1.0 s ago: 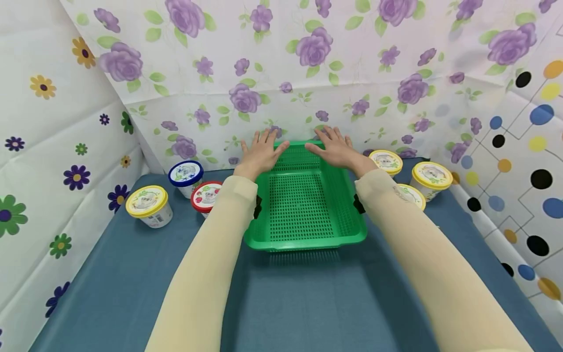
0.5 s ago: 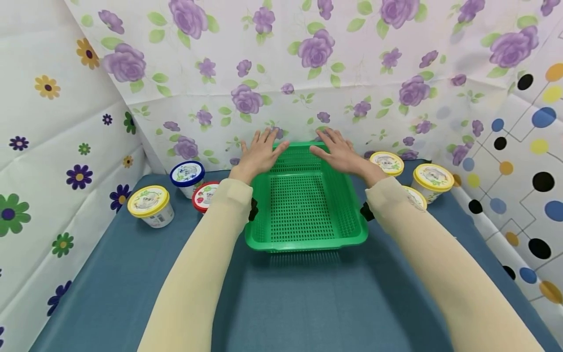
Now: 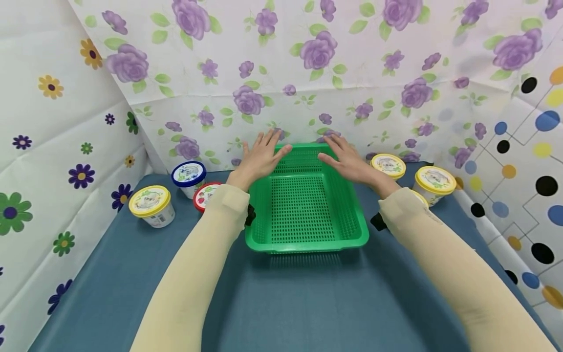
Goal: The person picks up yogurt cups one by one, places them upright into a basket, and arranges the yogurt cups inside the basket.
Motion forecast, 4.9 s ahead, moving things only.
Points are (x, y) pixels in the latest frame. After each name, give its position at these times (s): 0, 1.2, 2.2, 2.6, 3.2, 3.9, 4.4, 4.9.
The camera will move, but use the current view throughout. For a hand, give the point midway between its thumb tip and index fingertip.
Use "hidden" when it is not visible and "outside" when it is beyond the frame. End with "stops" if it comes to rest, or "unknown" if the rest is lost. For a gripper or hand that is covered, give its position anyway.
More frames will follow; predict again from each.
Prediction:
right hand: (318, 146) (330, 165) (342, 177) (348, 180) (351, 184) (351, 190) stops

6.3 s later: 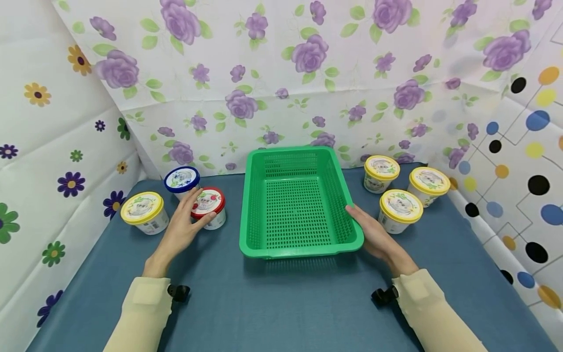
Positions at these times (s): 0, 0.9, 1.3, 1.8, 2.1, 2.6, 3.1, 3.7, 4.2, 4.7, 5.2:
white yogurt cup with red lid: (209, 207) (210, 207) (211, 208) (211, 202) (211, 199) (212, 189) (215, 183) (222, 170) (231, 165) (242, 159) (255, 152)
left hand: (208, 200) (212, 202) (212, 202) (212, 198) (211, 194) (213, 185) (216, 178) (223, 167) (233, 161) (244, 154) (258, 147)

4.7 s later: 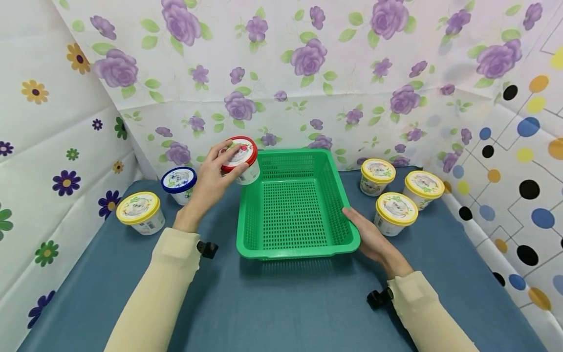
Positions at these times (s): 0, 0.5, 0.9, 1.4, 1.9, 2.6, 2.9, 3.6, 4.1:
white yogurt cup with red lid: (241, 159) (254, 153) (260, 148) (263, 145) (268, 150) (271, 159) (271, 164) (273, 170) (274, 175)
left hand: (243, 155) (257, 149) (262, 143) (266, 137) (271, 140) (274, 150) (274, 155) (275, 160) (277, 164)

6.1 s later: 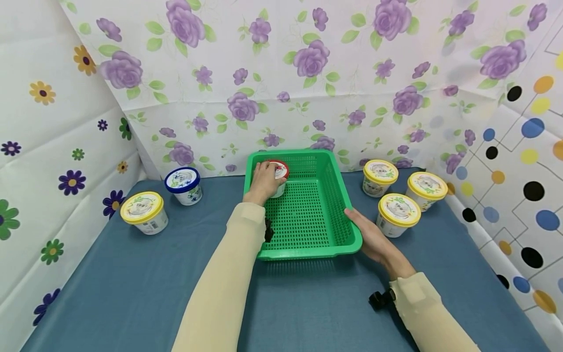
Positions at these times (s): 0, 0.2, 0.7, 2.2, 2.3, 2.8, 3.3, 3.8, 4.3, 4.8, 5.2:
left hand: (279, 171) (278, 172) (278, 173) (269, 150) (265, 149) (251, 146) (235, 153) (230, 161) (220, 165) (207, 169) (197, 170)

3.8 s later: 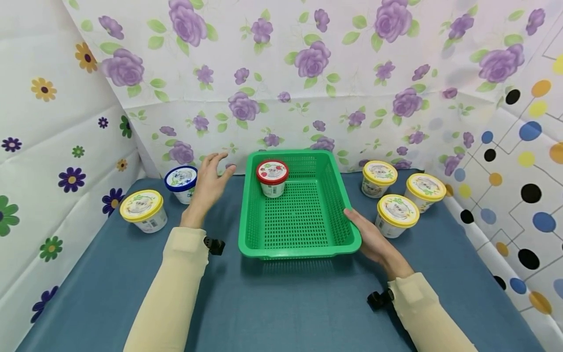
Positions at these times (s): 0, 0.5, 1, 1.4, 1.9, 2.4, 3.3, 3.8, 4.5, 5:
left hand: (230, 160) (220, 164) (207, 168) (197, 169) (178, 173) (162, 177) (149, 190) (151, 197) (151, 202) (150, 202)

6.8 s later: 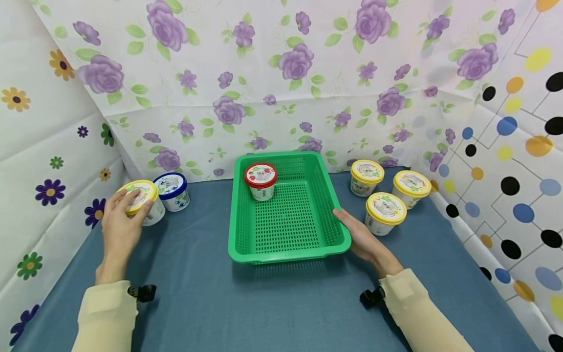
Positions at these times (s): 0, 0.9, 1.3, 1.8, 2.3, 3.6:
white yogurt cup with yellow lid: (142, 202) (151, 191) (160, 185) (175, 174) (184, 169) (221, 153)
left hand: (144, 193) (154, 183) (162, 177) (177, 167) (188, 162) (225, 146)

